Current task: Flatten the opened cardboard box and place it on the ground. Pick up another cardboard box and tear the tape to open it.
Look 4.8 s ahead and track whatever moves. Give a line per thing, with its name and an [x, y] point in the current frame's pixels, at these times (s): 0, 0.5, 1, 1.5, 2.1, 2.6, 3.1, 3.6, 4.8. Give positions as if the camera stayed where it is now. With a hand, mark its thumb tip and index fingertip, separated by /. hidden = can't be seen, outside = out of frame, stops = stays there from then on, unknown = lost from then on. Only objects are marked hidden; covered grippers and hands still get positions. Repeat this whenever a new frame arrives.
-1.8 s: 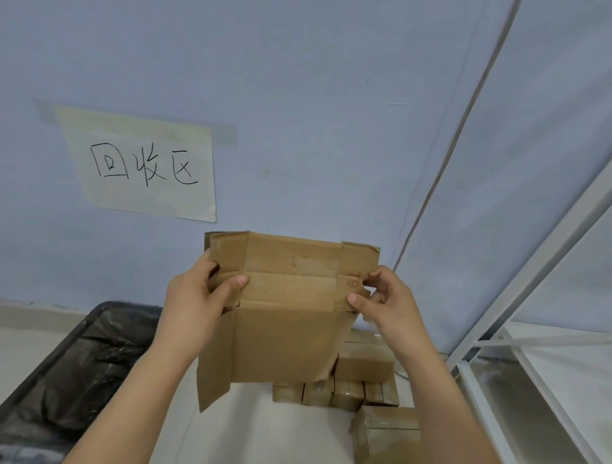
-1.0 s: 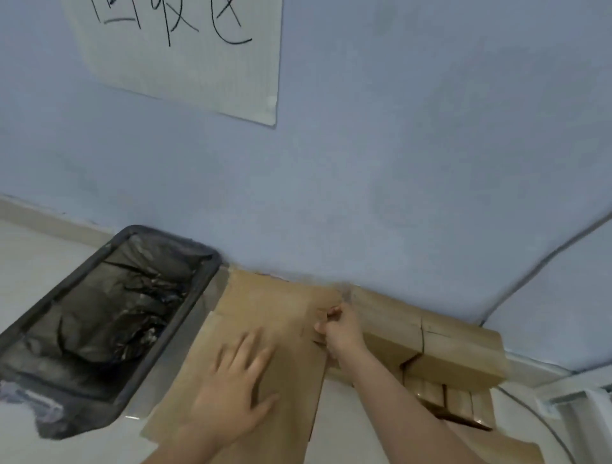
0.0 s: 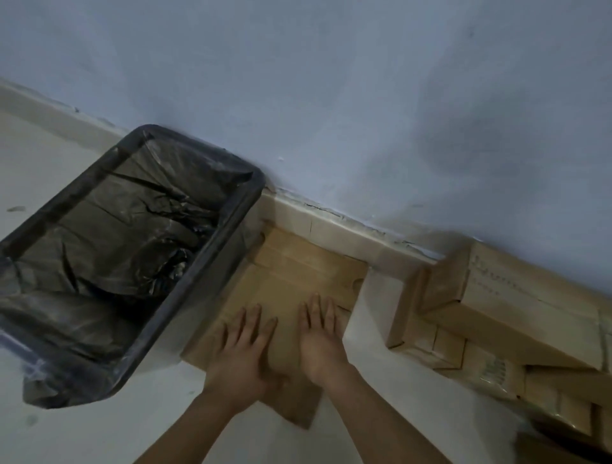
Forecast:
taped brown cardboard box: [547, 451] [547, 451] [547, 451] [547, 451] [547, 451] [547, 451] [547, 451] [547, 451] outside
crumpled yellowish tape wad: hidden hidden hidden hidden hidden [177, 194] [175, 217] [118, 304] [118, 304]
left hand: [291, 374]/[273, 311] [297, 375]/[282, 308] [299, 277]/[322, 280] [329, 225]/[342, 230] [379, 272]/[394, 238] [175, 199]/[176, 195] [158, 222]/[161, 212] [210, 175]/[202, 162] outside
right hand: [305, 355]/[305, 298] [305, 357]/[307, 298] [320, 267]/[308, 276] [339, 263]/[322, 237] [394, 200]/[350, 207] [338, 239]/[327, 248] [343, 222]/[331, 233] [402, 226]/[392, 222] outside

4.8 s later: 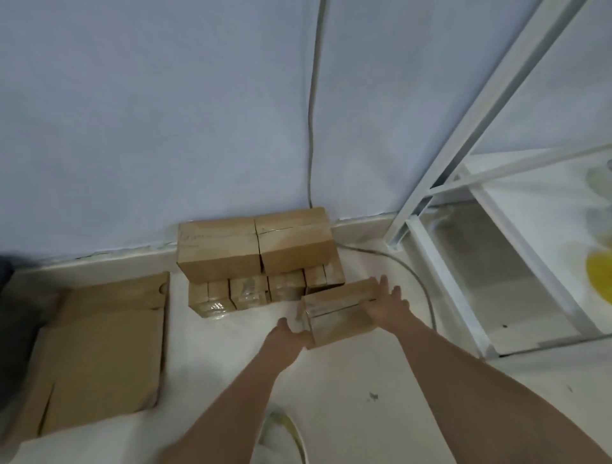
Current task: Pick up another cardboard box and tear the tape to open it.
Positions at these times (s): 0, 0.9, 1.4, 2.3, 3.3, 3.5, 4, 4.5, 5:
taped brown cardboard box: [340, 312] [232, 210] [77, 140] [4, 103] [93, 137] [55, 148] [48, 221] [46, 224] [41, 226]
left hand: [309, 334]/[286, 320] [158, 205]/[152, 129] unknown
right hand: [357, 300]/[379, 276] [303, 194]/[299, 218] [214, 162]/[183, 177] [15, 55]/outside [111, 111]/[90, 31] [48, 105]/outside [47, 106]/outside [65, 90]/outside [58, 76]/outside

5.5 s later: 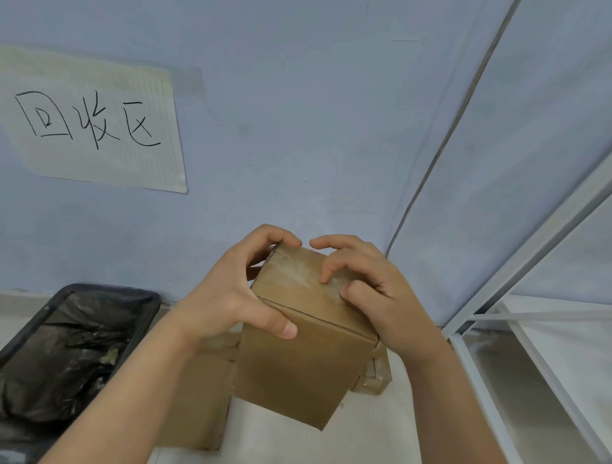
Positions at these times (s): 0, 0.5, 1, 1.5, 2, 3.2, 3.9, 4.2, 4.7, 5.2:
taped brown cardboard box: [304, 335] [301, 337] [301, 338] [301, 338] [307, 281] [325, 285] [327, 277] [315, 270] [325, 278] [291, 301]
clear packing tape strip: hidden hidden hidden hidden hidden [378, 244] [405, 284] [372, 268] [382, 282] [346, 287]
left hand: [295, 338]/[304, 251] [291, 335]/[303, 251] [291, 334]/[305, 252] [290, 333]/[303, 251] [308, 318]/[296, 232] [312, 329]/[300, 236] [312, 323]/[306, 235] [306, 321]/[297, 239] [304, 327]/[306, 246] [316, 339]/[305, 248]
right hand: [342, 290]/[317, 284] [339, 287]/[310, 287] [332, 282]/[303, 289] [336, 279]/[301, 279] [341, 257]/[338, 252] [409, 238]/[395, 238] [453, 253]/[439, 260] [336, 262]/[370, 236] [349, 270]/[368, 291] [333, 282]/[347, 290]

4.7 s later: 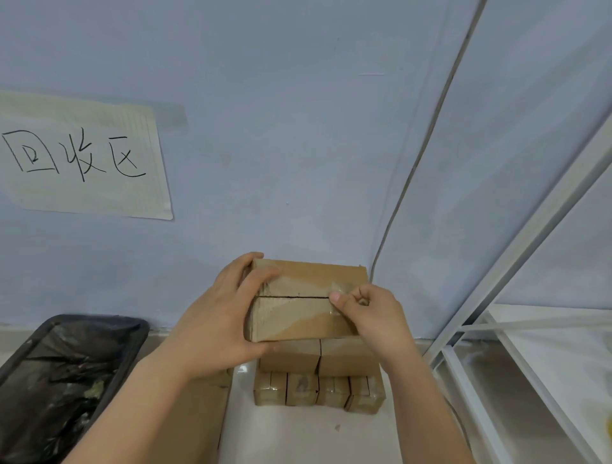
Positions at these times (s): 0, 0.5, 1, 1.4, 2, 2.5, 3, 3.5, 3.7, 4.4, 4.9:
taped brown cardboard box: [306, 300] [275, 324] [282, 323] [274, 316] [269, 321] [293, 292] [299, 290] [300, 284] [300, 283] [293, 290] [285, 295]
clear packing tape strip: [361, 300] [327, 307] [364, 290] [347, 298] [341, 294] [390, 278] [395, 277] [400, 275] [396, 268] [352, 290] [340, 300]
left hand: [285, 350]/[285, 271] [301, 361]/[286, 271] [293, 366]/[295, 282] [282, 363]/[284, 281] [315, 355]/[301, 268] [300, 345]/[287, 253] [289, 342]/[281, 254] [292, 337]/[275, 246] [291, 336]/[274, 244] [281, 341]/[269, 252] [275, 335]/[255, 257]
right hand: [330, 290]/[348, 310] [315, 303]/[328, 310] [361, 252]/[343, 276] [314, 298]/[337, 304] [315, 298]/[326, 301] [365, 289]/[355, 276] [377, 288]/[385, 297] [378, 291]/[369, 281] [377, 292]/[379, 299] [325, 280]/[328, 272] [314, 286]/[314, 250]

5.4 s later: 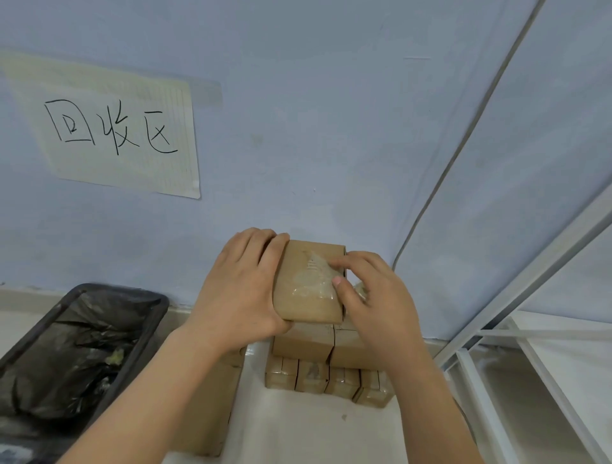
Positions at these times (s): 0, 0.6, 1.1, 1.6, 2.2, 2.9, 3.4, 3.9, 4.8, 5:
taped brown cardboard box: [308, 281] [307, 278] [303, 288] [303, 307] [309, 303] [312, 278] [314, 280] [316, 294] [328, 333] [333, 312]
clear packing tape strip: [360, 290] [357, 289] [350, 302] [356, 296] [365, 288] [380, 294] [381, 300] [381, 306] [397, 290] [400, 287]
left hand: [294, 318]/[281, 241] [294, 316]/[276, 239] [288, 327]/[278, 245] [288, 350]/[288, 266] [301, 340]/[299, 245] [310, 322]/[285, 236] [307, 317]/[284, 239] [307, 341]/[304, 237] [346, 352]/[348, 263] [339, 346]/[332, 262]
right hand: [335, 275]/[323, 259] [331, 275]/[323, 258] [318, 290]/[302, 283] [324, 298]/[319, 308] [347, 281]/[345, 292] [365, 278]/[361, 261] [362, 251]/[348, 285] [361, 275]/[364, 286] [336, 280]/[348, 300] [396, 264]/[396, 276]

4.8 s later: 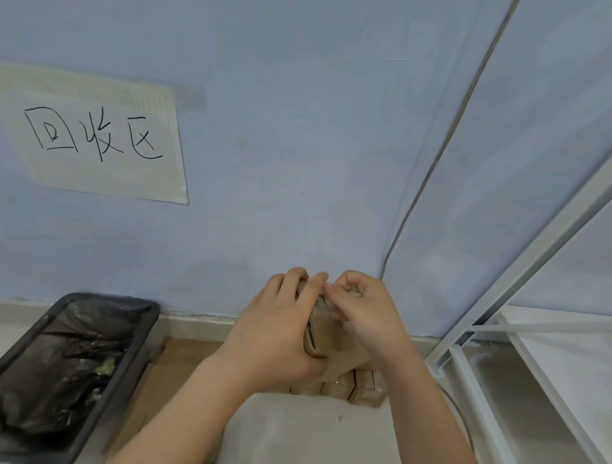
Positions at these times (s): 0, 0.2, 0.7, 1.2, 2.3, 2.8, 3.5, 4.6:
taped brown cardboard box: [316, 335] [320, 313] [312, 309] [322, 298] [270, 321] [276, 301] [298, 298] [279, 282]
clear packing tape strip: [384, 290] [387, 286] [384, 280] [387, 298] [340, 307] [341, 298] [387, 295] [401, 288]
left hand: [335, 353]/[334, 265] [326, 347]/[318, 264] [287, 348]/[292, 281] [286, 343]/[291, 269] [313, 365]/[309, 271] [302, 347]/[303, 243] [312, 350]/[311, 238] [284, 334]/[284, 232]
right hand: [323, 282]/[336, 301] [383, 263]/[382, 275] [345, 269]/[363, 261] [350, 291]/[359, 301] [325, 302]/[321, 291] [344, 289]/[328, 271] [386, 280]/[388, 266] [393, 256]/[395, 265]

